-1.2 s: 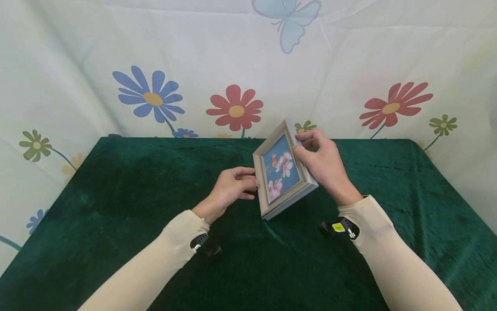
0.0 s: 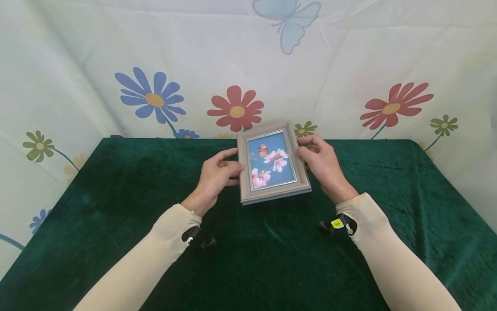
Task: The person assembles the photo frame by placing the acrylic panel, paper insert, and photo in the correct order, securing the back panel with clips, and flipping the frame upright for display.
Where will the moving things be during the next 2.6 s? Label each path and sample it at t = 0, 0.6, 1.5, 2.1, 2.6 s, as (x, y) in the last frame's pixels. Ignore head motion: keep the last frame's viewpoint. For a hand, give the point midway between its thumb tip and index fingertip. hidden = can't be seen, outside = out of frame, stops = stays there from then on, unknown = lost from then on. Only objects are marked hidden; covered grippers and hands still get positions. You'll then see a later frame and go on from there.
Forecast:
photo frame with bird and blossom picture: (272, 162) (263, 163) (258, 169) (257, 171) hidden
right hand: (291, 144) (285, 152) (277, 160) (277, 163) unknown

